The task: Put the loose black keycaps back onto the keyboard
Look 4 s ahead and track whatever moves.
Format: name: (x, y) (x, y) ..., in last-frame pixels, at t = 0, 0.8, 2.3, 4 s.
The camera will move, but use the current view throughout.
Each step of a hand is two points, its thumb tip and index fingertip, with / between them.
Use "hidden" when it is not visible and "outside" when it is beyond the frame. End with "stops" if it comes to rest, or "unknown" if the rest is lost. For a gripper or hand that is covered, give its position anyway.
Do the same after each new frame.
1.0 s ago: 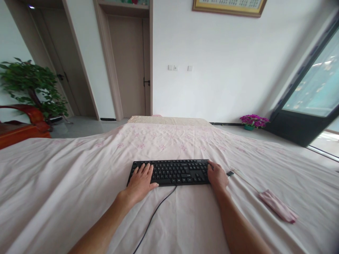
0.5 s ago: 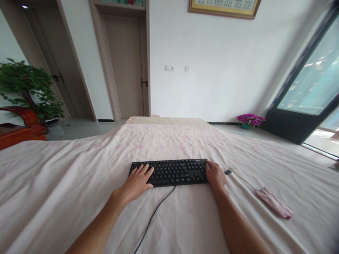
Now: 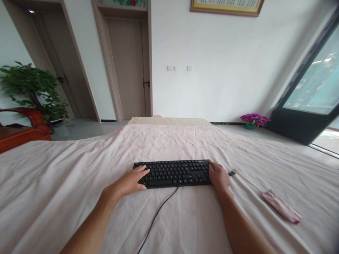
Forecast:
left hand: (143, 188)/(150, 170) (138, 188)/(148, 169) (131, 169)/(133, 165) (131, 168)/(134, 164)

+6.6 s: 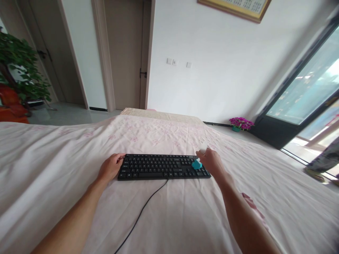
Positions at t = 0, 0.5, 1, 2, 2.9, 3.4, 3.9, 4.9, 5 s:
white brush with turquoise bristles: (201, 158) (203, 167) (189, 164) (161, 150) (145, 159) (154, 156) (156, 155) (161, 154) (152, 151)
right hand: (197, 152)/(199, 159) (203, 159)/(202, 165) (189, 157)/(188, 163) (157, 148)/(157, 151) (145, 156)/(145, 160) (154, 154)/(153, 158) unknown

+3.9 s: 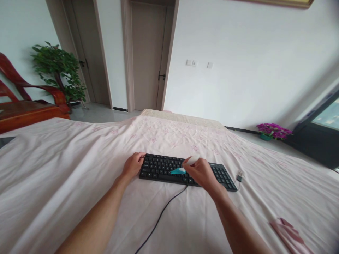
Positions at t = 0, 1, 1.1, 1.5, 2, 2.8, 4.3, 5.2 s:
white brush with turquoise bristles: (179, 160) (184, 159) (175, 155) (158, 159) (164, 155) (173, 153) (183, 155) (190, 156)

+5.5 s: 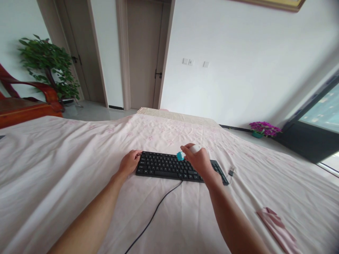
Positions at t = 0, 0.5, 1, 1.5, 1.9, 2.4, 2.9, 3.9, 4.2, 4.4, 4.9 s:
white brush with turquoise bristles: (188, 152) (191, 155) (195, 159) (203, 154) (208, 155) (208, 168) (214, 166) (226, 161) (221, 162) (224, 168) (225, 169)
right hand: (183, 148)/(183, 152) (187, 148)/(188, 154) (194, 151)/(193, 157) (201, 151)/(199, 155) (207, 151)/(205, 155) (208, 158)/(207, 165) unknown

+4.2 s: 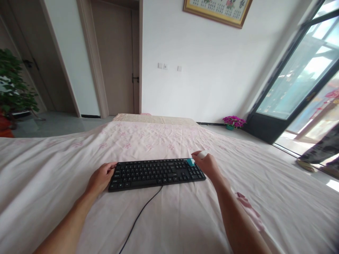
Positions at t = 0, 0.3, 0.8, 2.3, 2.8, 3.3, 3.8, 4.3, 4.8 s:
white brush with turquoise bristles: (197, 159) (199, 164) (201, 165) (217, 180) stops
black wire keycap puller: (208, 167) (208, 167) (208, 167) (208, 167) (208, 167) (208, 167) (208, 167) (208, 167) (207, 142)
pink cloth: (248, 207) (248, 207) (248, 207) (248, 207) (248, 207) (252, 215) (245, 202) (224, 193) (224, 193)
right hand: (194, 156)/(193, 158) (197, 154)/(197, 160) (201, 161)/(197, 160) (209, 166)/(208, 164) unknown

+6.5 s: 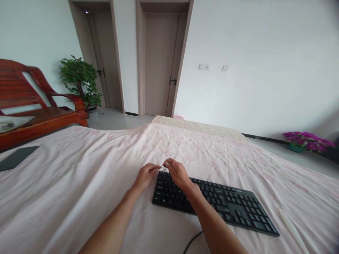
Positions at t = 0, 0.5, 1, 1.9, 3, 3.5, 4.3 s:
black wire keycap puller: (168, 164) (161, 166) (160, 167) (166, 165) (185, 165) (183, 167) (177, 170)
black keycap: hidden hidden hidden (162, 168) (165, 162) stops
left hand: (158, 170)/(162, 168) (158, 172)/(161, 172) (157, 173)/(161, 171) (161, 172)/(165, 168) (165, 164)/(169, 161) (163, 163)/(166, 161) (162, 162)/(165, 162)
right hand: (167, 163)/(163, 167) (159, 166)/(158, 169) (158, 164)/(157, 167) (165, 163)/(162, 165) (184, 165)/(180, 163) (181, 166)/(178, 166) (175, 169)/(170, 170)

